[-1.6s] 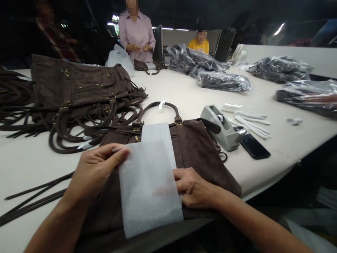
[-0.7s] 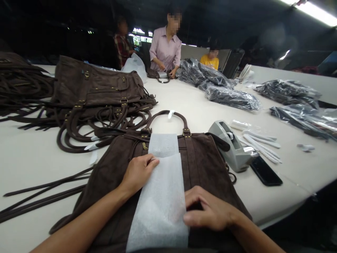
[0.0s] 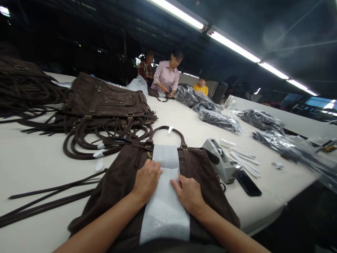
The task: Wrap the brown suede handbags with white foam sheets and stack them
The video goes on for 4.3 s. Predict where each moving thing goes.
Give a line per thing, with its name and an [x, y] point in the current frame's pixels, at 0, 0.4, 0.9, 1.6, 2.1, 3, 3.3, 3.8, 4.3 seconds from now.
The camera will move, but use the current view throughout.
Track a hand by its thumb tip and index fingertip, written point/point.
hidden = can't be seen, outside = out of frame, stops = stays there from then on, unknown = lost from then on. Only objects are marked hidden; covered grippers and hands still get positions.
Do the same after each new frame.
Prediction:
white foam sheet: [166, 193] [167, 181] [167, 175] [166, 179] [165, 193] [166, 193] [164, 193] [165, 191] [165, 190]
left hand: [160, 169]/[159, 172] [158, 172]/[161, 173] [157, 170]/[159, 172] [156, 167]/[157, 171] [157, 165]/[157, 169] [161, 164]/[163, 167] [161, 164]/[162, 167] [161, 165]/[162, 167] [172, 190]/[176, 179]
right hand: [173, 181]/[178, 188] [180, 165]/[180, 169] [175, 170]/[179, 178] [179, 170]/[178, 176] [178, 172]/[179, 178] [184, 195]/[183, 184] [186, 193]/[170, 188] [172, 194]/[168, 179] [173, 191]/[168, 177]

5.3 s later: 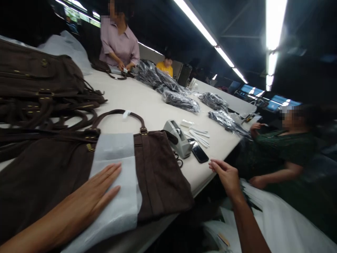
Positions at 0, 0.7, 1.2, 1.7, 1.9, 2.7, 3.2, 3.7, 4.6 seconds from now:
white foam sheet: hidden hidden hidden [114, 185] [112, 189] [112, 189] [110, 190] [119, 178] [115, 181]
piece of clear tape: hidden hidden [194, 141] [194, 156] [181, 158] [126, 166] [123, 171] [125, 164] [125, 164]
right hand: [212, 163]/[210, 161] [187, 136]/[187, 142] [197, 141]/[198, 146] [195, 155]/[195, 158] [158, 162]/[160, 164] [117, 160]/[131, 153] [120, 180]/[135, 171] [193, 132]/[193, 139] [197, 148]/[197, 151]

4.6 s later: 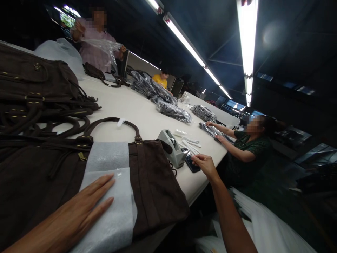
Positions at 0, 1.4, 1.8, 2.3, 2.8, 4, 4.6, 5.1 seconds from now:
white foam sheet: [107, 193] [102, 204] [102, 205] [103, 204] [106, 197] [104, 205] [96, 210] [102, 206]
piece of clear tape: [190, 157] [102, 176] stops
piece of clear tape: hidden hidden hidden hidden hidden [145, 171] [87, 180] [91, 176]
left hand: [104, 204]/[113, 181] [107, 196]/[111, 185] [107, 199]/[113, 192] [104, 197]/[114, 188] [102, 196]/[112, 185] [103, 201]/[114, 186] [98, 212]/[111, 193] [100, 209]/[112, 193]
right hand: [191, 156]/[191, 160] [102, 171]/[111, 166] [98, 178]/[111, 171] [135, 152]/[140, 153] [181, 143]/[183, 149] [149, 168]/[151, 168] [87, 174]/[94, 172] [92, 175]/[103, 162]

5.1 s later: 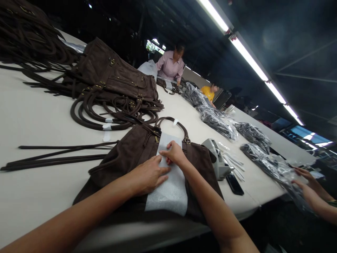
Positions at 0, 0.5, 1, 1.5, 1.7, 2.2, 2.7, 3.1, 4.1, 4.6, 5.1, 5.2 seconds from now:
brown suede handbag: [158, 177] [158, 177] [160, 176] [188, 153] [191, 108] [154, 166] [152, 173] [157, 173] [150, 160] [170, 145] [184, 120] [186, 121]
white foam sheet: [170, 176] [168, 175] [172, 173] [184, 154] [190, 125] [158, 167] [153, 169] [158, 171] [162, 160] [182, 145] [190, 121] [190, 121]
left hand: [167, 177]/[172, 171] [167, 178]/[170, 177] [169, 197]/[181, 184] [185, 166]/[188, 160] [187, 94]/[172, 90] [138, 166]/[136, 161] [141, 181]/[141, 175] [98, 165]/[97, 160] unknown
right hand: [160, 153]/[167, 147] [166, 173]/[167, 166] [227, 197]/[215, 196] [250, 134]/[231, 129] [270, 119]/[256, 102] [180, 165]/[174, 157] [166, 155]/[166, 144] [193, 162]/[188, 160] [199, 178]/[193, 170] [226, 141]/[222, 134] [203, 121]/[204, 116] [189, 125]/[189, 116]

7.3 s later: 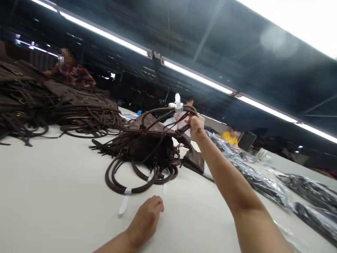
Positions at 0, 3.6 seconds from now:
brown suede handbag: [150, 126] outside
left hand: [156, 212]/[164, 216] [139, 222]/[143, 221]
right hand: [188, 111]/[188, 115] [168, 235]/[171, 247]

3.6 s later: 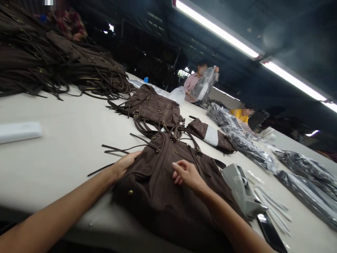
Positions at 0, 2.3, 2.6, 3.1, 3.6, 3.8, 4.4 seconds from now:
brown suede handbag: [174, 186] [172, 177] [170, 172] [168, 172] [159, 171] [160, 170] [163, 168]
right hand: [171, 162]/[173, 169] [223, 183]/[228, 191] [218, 173]/[224, 182] [212, 187]/[219, 195] [204, 184]/[210, 188] [202, 185]/[206, 188] [204, 179]/[198, 172]

